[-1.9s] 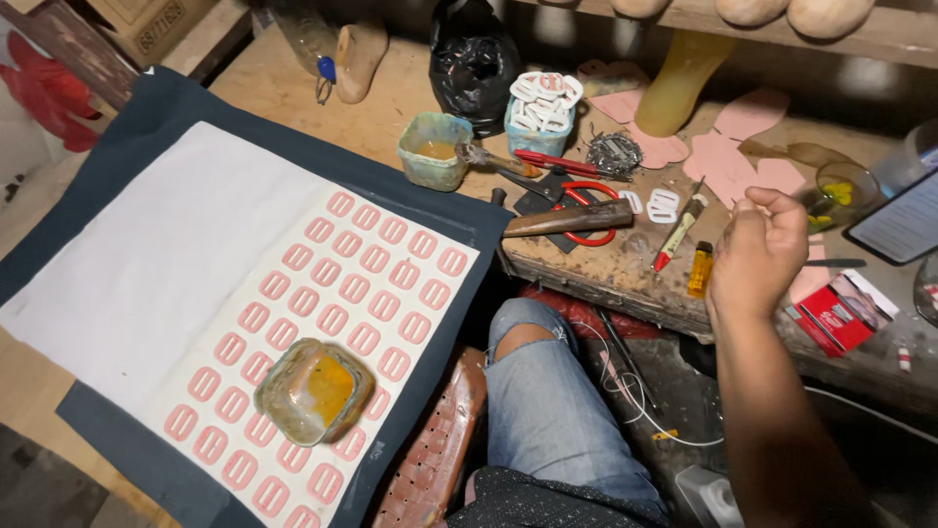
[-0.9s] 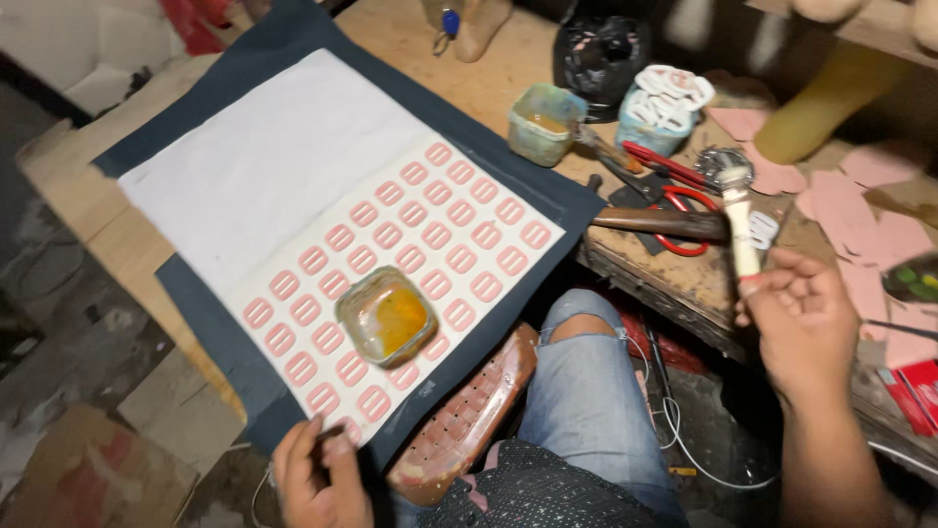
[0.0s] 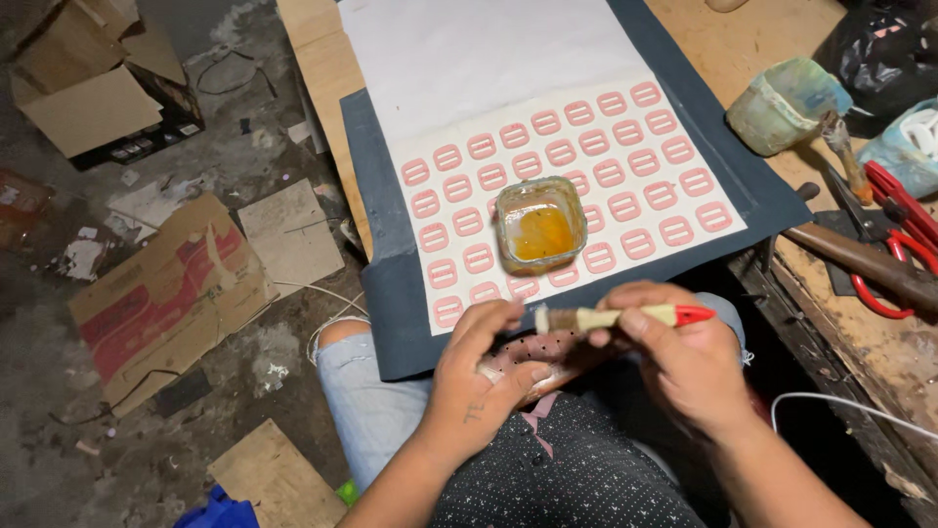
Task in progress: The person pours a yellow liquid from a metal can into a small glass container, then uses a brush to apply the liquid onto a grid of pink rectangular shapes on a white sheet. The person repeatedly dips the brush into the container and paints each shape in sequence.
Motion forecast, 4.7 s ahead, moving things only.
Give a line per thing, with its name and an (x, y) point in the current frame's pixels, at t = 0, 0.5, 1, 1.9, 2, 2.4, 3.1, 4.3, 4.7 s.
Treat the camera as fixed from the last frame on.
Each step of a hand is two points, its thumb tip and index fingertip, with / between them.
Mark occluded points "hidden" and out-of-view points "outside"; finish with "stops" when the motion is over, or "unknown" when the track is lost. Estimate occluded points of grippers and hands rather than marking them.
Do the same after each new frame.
small paintbrush with red-tipped cream handle: (623, 317) (558, 225) (579, 233) (635, 254) (628, 274) (603, 300) (600, 267) (597, 310) (609, 294)
small square glass glue container: (541, 224) (541, 224) (542, 235) (494, 201) (495, 202) (494, 204) stops
left hand: (535, 365)/(513, 307) (454, 354)/(431, 310) (524, 306)/(467, 216) (506, 256)/(431, 170) (506, 257)/(431, 173) (502, 258)/(439, 180) (500, 262)/(437, 184) (499, 271)/(438, 188) (500, 272)/(439, 189)
right hand: (637, 312)/(622, 292) (557, 238)/(557, 219) (577, 242)/(577, 218) (640, 247)/(632, 246) (624, 278)/(620, 268) (601, 311)/(595, 294) (601, 281)/(599, 265) (591, 321)/(593, 311) (596, 304)/(602, 292)

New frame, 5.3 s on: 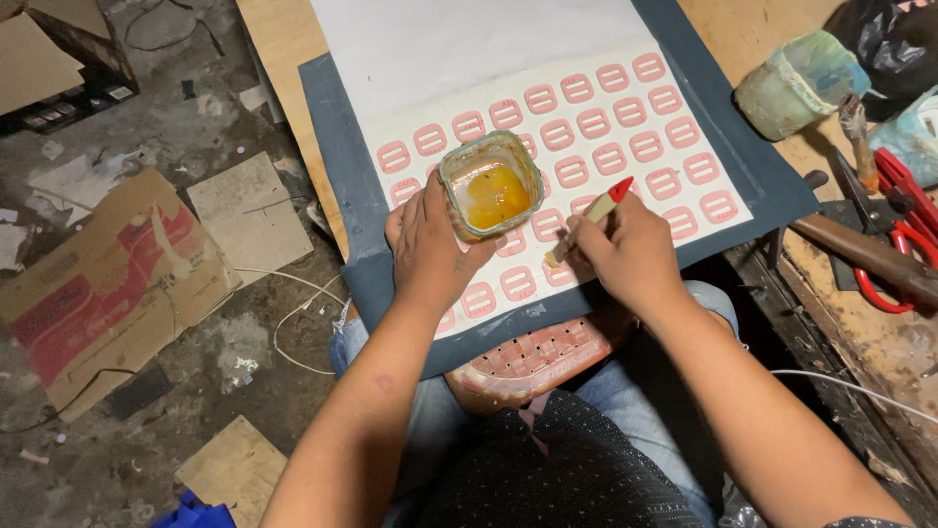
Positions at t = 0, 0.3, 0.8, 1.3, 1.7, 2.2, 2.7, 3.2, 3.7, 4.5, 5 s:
small paintbrush with red-tipped cream handle: (589, 220) (615, 219) (634, 257) (635, 281) (638, 290) (630, 317) (637, 312) (525, 172) (642, 219) (586, 316) (591, 268)
right hand: (578, 222)/(597, 218) (601, 223)/(618, 221) (619, 255)/(630, 261) (619, 287)/(620, 275) (625, 298)/(624, 286) (617, 324)/(623, 314) (620, 308)/(632, 295) (508, 189)/(516, 165) (615, 231)/(614, 223) (574, 327)/(575, 309) (576, 270)/(592, 266)

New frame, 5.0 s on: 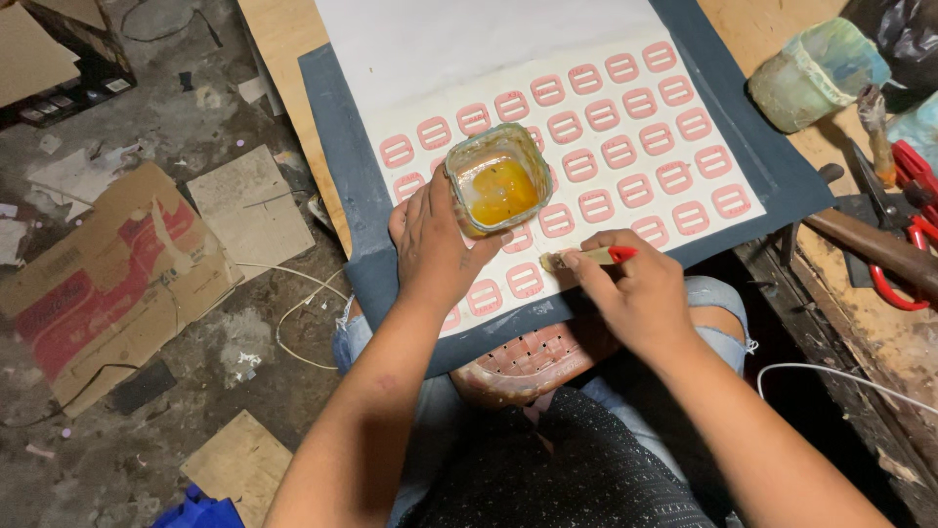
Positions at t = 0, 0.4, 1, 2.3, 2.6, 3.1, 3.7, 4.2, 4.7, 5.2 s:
small paintbrush with red-tipped cream handle: (589, 258) (579, 251) (586, 227) (565, 306) (568, 330) (614, 324) (617, 318) (630, 283) (606, 267) (608, 289)
right hand: (575, 260)/(590, 256) (560, 254)/(577, 250) (577, 236)/(581, 231) (564, 321)/(553, 299) (564, 353)/(558, 333) (610, 338)/(602, 326) (598, 320)/(610, 309) (614, 289)/(623, 273) (593, 277)/(591, 261) (583, 296)/(589, 282)

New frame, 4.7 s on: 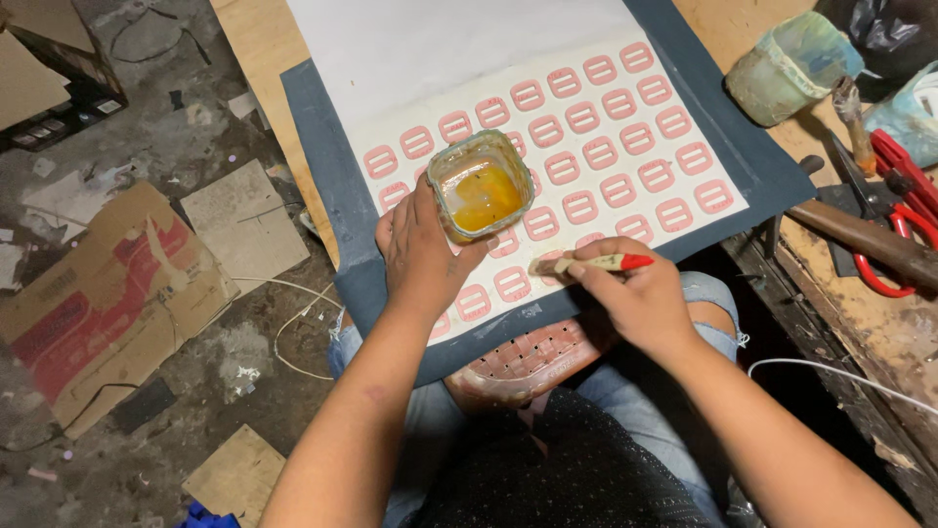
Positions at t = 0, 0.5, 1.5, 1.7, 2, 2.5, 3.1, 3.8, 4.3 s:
small paintbrush with red-tipped cream handle: (592, 264) (594, 286) (597, 260) (579, 263) (611, 231) (616, 245) (625, 258) (596, 275) (602, 267)
right hand: (579, 274)/(577, 259) (570, 293)/(575, 280) (595, 275)/(585, 266) (574, 278)/(571, 263) (596, 246)/(602, 239) (601, 250)/(600, 246) (609, 258)/(609, 254) (586, 276)/(596, 269) (584, 269)/(593, 265)

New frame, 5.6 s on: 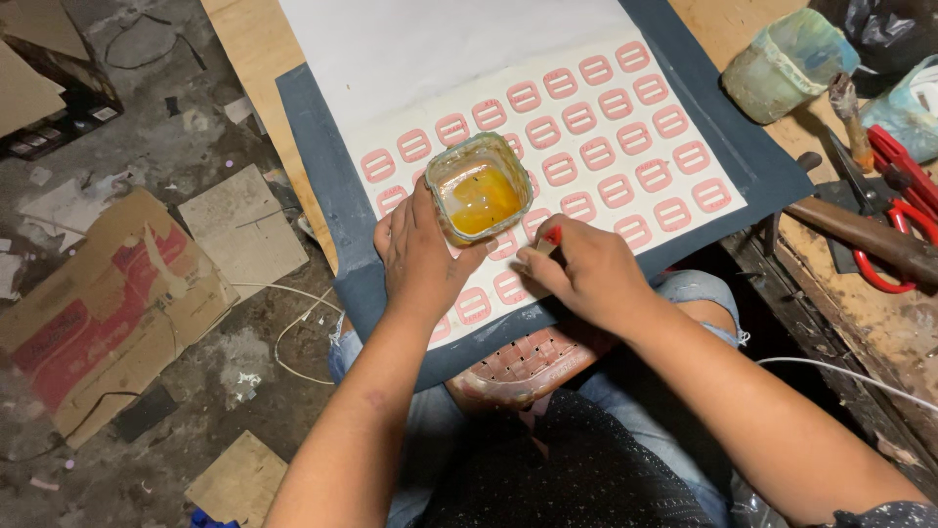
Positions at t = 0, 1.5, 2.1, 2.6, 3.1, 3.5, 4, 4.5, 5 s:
small paintbrush with red-tipped cream handle: (538, 251) (610, 299) hidden hidden hidden (512, 178) (584, 174) (663, 193) (685, 181)
right hand: (530, 253)/(551, 242) (586, 282)/(612, 303) unknown

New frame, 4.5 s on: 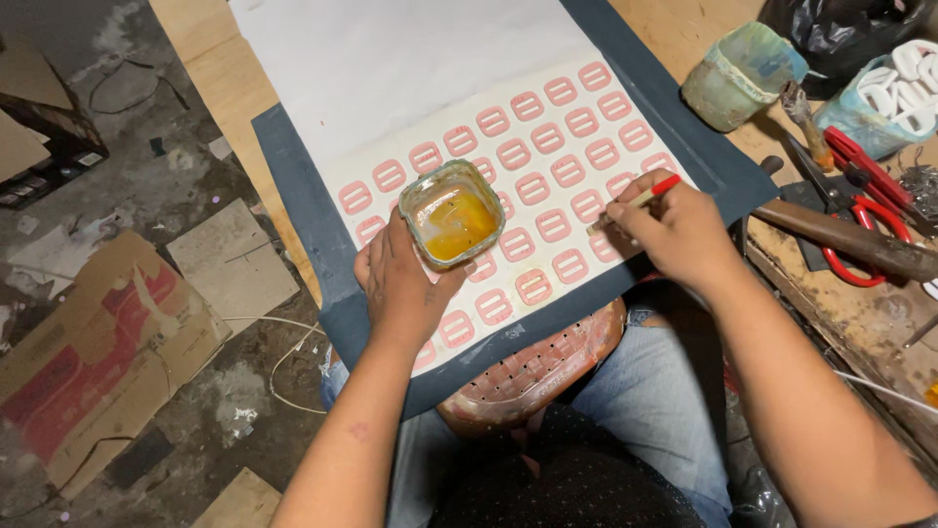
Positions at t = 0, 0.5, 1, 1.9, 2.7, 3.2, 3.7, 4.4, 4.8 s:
small paintbrush with red-tipped cream handle: (633, 204) (653, 190) (454, 202) (618, 213) (596, 225) (609, 217) (630, 220) (505, 186) (641, 242)
right hand: (612, 212)/(621, 210) (629, 197)/(637, 197) (442, 225)/(450, 205) (613, 214)/(619, 215) (577, 234)/(582, 234) (588, 226)/(606, 221) (615, 216)/(619, 217) (503, 200)/(503, 186) (630, 239)/(629, 235)

